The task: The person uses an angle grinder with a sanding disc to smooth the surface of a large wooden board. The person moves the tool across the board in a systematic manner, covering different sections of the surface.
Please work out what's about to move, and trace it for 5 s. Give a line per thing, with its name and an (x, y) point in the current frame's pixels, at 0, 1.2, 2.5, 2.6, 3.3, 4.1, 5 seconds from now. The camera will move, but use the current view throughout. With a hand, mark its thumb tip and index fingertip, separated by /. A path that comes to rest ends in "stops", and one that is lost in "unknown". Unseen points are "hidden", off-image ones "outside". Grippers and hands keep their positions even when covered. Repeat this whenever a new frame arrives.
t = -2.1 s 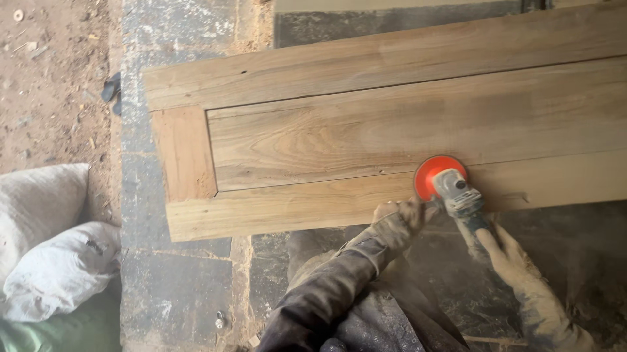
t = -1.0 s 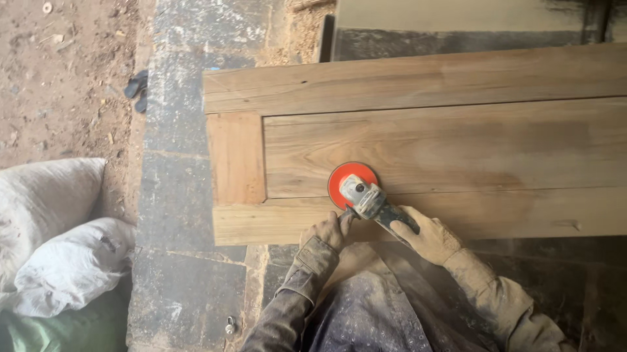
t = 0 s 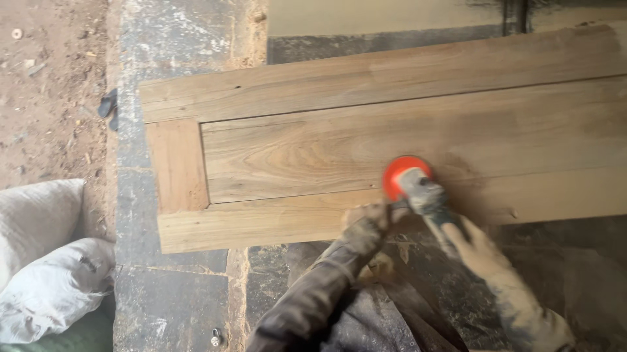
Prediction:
angle grinder with orange sanding disc: (423, 195) (354, 180) (285, 151) (270, 151) (328, 146) (260, 144) (362, 148)
left hand: (399, 215)/(381, 212) (327, 209)/(338, 194) (254, 193)/(268, 169) (236, 195)/(253, 168) (294, 181)/(311, 155) (234, 181)/(245, 158) (316, 181)/(335, 159)
right hand: (449, 227)/(451, 217) (378, 201)/(385, 189) (304, 165)/(314, 158) (288, 163)/(299, 155) (352, 162)/(357, 157) (282, 159)/(296, 151) (384, 169)/(386, 166)

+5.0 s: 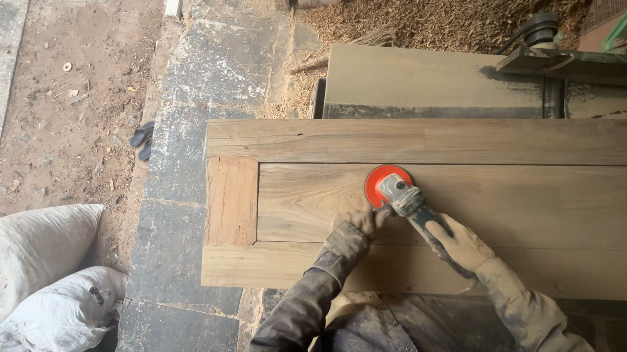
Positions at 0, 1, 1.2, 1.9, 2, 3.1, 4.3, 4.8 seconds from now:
angle grinder with orange sanding disc: (406, 199) (328, 184) (346, 187) (425, 185) (418, 188) (391, 188) (313, 209) (400, 213)
left hand: (357, 225)/(379, 207) (300, 218)/(313, 197) (316, 217)/(332, 196) (374, 213)/(401, 199) (372, 214)/(397, 199) (354, 222)/(370, 203) (275, 247)/(295, 221) (360, 244)/(379, 223)
right hand: (428, 223)/(426, 218) (348, 207)/(358, 184) (366, 210)/(376, 187) (444, 212)/(449, 194) (437, 214)/(445, 195) (413, 211)/(419, 191) (334, 231)/(343, 207) (422, 242)/(428, 220)

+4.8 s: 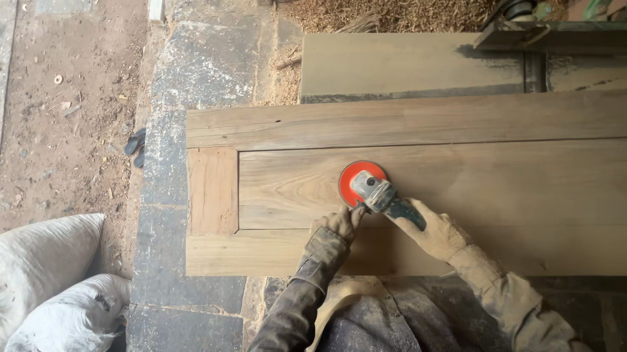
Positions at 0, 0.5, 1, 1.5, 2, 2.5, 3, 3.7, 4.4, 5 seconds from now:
angle grinder with orange sanding disc: (378, 195) (448, 196) (335, 212) (361, 210) (451, 241) (332, 249) (362, 255) (476, 258) (371, 267) (221, 281)
left hand: (342, 228)/(359, 207) (410, 220)/(427, 207) (302, 249)/(316, 226) (322, 237)/(341, 221) (431, 256)/(409, 251) (287, 282)/(308, 264) (327, 285)/(341, 267) (456, 276)/(432, 267) (333, 295)/(352, 277) (211, 304)/(208, 317)
right hand: (400, 221)/(408, 200) (468, 227)/(477, 210) (356, 240)/(365, 219) (381, 238)/(393, 216) (468, 276)/(479, 253) (356, 279)/(367, 253) (384, 287)/(395, 258) (499, 294)/(505, 271) (394, 299)/(402, 271) (239, 303)/(251, 266)

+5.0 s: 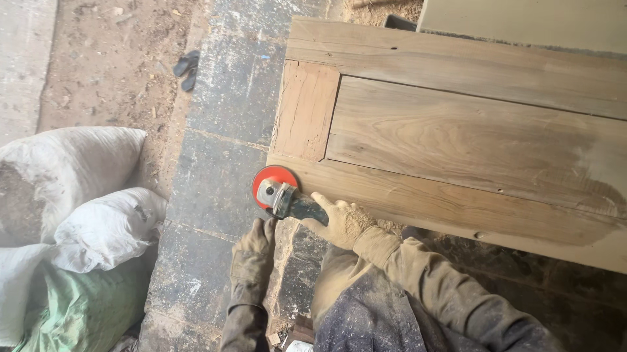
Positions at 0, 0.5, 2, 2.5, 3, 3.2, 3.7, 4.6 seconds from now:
angle grinder with orange sanding disc: (283, 199) (378, 214) (504, 222) (582, 240) (512, 233) (435, 223) (476, 222) (563, 248)
left hand: (271, 221)/(265, 235) (359, 229)/(341, 232) (478, 233)/(449, 229) (567, 254)/(533, 243) (469, 255)/(493, 241) (400, 248)/(408, 233) (428, 247)/(442, 232) (540, 255)/(509, 241)
right hand: (305, 221)/(315, 189) (398, 248)/(413, 220) (527, 260)/(542, 240) (593, 279)/(604, 268) (531, 273)/(533, 257) (463, 257)/(467, 230) (509, 257)/(511, 235) (582, 284)/(582, 264)

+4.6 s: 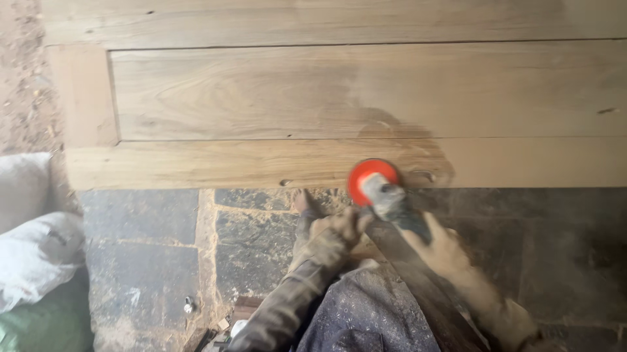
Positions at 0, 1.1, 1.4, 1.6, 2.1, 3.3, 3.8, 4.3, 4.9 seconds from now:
angle grinder with orange sanding disc: (388, 199) (297, 206) (327, 205) (348, 205) (412, 213) (388, 202) (472, 203) (368, 175) (397, 165)
left hand: (361, 210)/(339, 202) (283, 224)/(267, 234) (311, 223)/(295, 230) (329, 222)/(313, 228) (391, 228)/(369, 224) (366, 216)/(344, 213) (452, 217)/(426, 209) (354, 194)/(331, 203) (381, 185)/(358, 195)
right hand: (406, 231)/(416, 213) (313, 235)/(327, 208) (343, 235)/(358, 209) (366, 237)/(379, 210) (427, 248)/(438, 232) (412, 244)/(422, 221) (485, 246)/(496, 233) (399, 205)/(408, 179) (431, 197)/(436, 172)

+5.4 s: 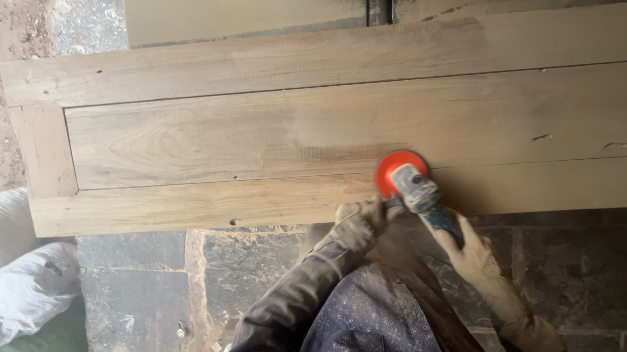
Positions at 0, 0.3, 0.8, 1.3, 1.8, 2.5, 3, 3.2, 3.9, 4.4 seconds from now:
angle grinder with orange sanding disc: (419, 194) (394, 188) (269, 174) (382, 174) (473, 180) (302, 175) (321, 153) (378, 154) (473, 152) (293, 129)
left hand: (395, 216)/(376, 204) (361, 213)/(358, 203) (239, 210)/(253, 189) (366, 193)/(343, 193) (453, 196)/(425, 192) (269, 212)/(286, 191) (309, 173)/(293, 175) (361, 176)/(345, 174) (452, 167)/(422, 169) (258, 170)/(277, 146)
right hand: (443, 232)/(453, 210) (418, 223)/(426, 198) (298, 199)/(310, 174) (406, 207)/(417, 183) (494, 218)/(501, 199) (333, 199)/(344, 174) (347, 178)/(360, 155) (406, 186)/(417, 164) (490, 194)/(500, 177) (320, 151)/(332, 127)

